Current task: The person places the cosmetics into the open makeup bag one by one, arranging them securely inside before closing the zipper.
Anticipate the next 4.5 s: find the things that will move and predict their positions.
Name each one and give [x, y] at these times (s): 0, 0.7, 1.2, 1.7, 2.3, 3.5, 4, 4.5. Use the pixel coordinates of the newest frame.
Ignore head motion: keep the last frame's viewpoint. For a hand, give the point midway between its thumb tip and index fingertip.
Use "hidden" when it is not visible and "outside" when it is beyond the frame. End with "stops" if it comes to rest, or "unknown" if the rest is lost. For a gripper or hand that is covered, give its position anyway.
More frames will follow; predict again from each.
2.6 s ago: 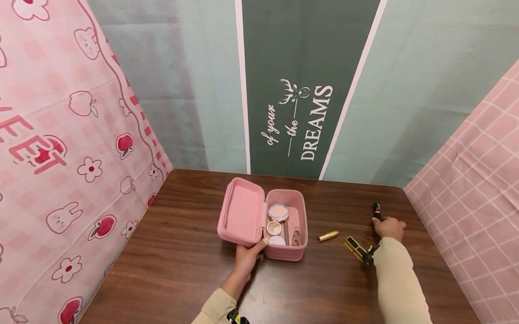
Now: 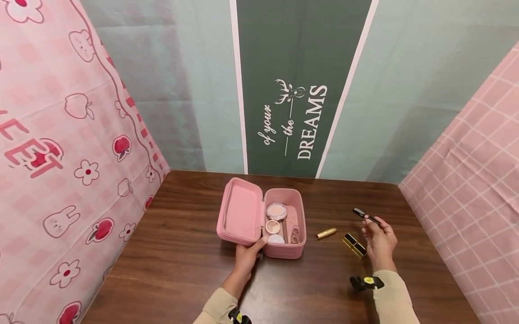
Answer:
slim black cosmetic tube: [365, 215] [345, 209] [331, 201] [317, 199] [303, 199] [295, 211] stops
right hand: [379, 221] [360, 211] [345, 203] [330, 198] [314, 198] [301, 211] [301, 214] [300, 215]

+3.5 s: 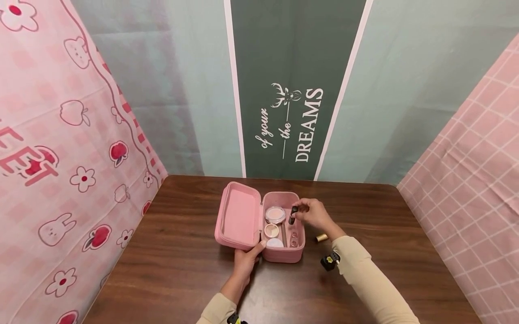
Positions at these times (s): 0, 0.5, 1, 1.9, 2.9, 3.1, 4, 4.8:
slim black cosmetic tube: [294, 214] [293, 216] [292, 218] [291, 222] stops
right hand: [299, 213] [299, 217] [298, 218] [297, 223] [296, 223] [296, 220] [307, 223] [331, 235]

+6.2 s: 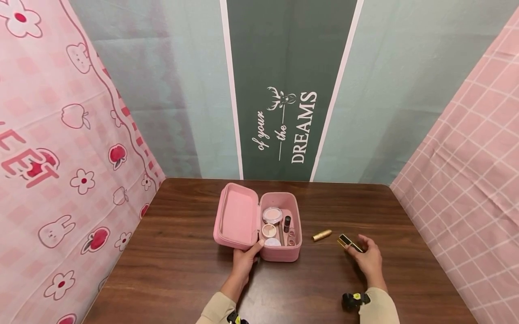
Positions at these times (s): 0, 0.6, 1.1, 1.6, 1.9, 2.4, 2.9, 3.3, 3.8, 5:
square black lipstick with gold trim: [350, 245] [350, 245] [351, 240] [341, 237] [337, 229] [327, 216] [317, 210] [306, 204] [296, 203] [290, 204]
right hand: [360, 245] [359, 250] [358, 245] [348, 241] [344, 233] [334, 218] [324, 212] [314, 205] [305, 205] [296, 207]

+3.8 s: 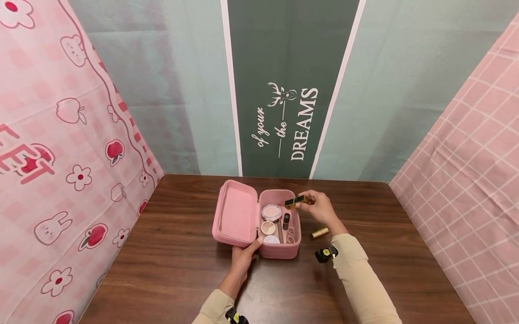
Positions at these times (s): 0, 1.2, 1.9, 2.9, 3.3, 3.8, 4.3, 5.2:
square black lipstick with gold trim: [296, 201] [289, 202] [289, 209] [288, 213] stops
right hand: [304, 203] [296, 205] [297, 213] [297, 212] [298, 214] [301, 216] [309, 220] [325, 227]

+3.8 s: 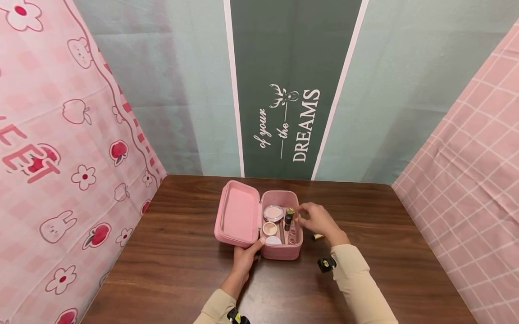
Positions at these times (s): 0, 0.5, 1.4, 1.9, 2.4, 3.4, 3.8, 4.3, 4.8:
gold bullet-shaped lipstick tube: [319, 236] [319, 236] [319, 236] [319, 236] [324, 233] [322, 234] [324, 228] [321, 225] [319, 220]
right hand: [303, 217] [310, 221] [327, 228] [334, 232] [334, 234] [332, 238] [333, 233] [331, 229] [329, 221]

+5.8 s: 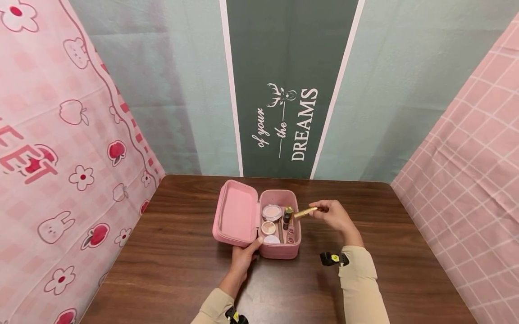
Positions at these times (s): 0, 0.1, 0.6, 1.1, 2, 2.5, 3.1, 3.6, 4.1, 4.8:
gold bullet-shaped lipstick tube: [306, 212] [305, 212] [299, 211] [290, 216] [286, 225] [285, 227] [284, 224] [284, 227] stops
right hand: [316, 212] [315, 212] [308, 214] [299, 217] [292, 225] stops

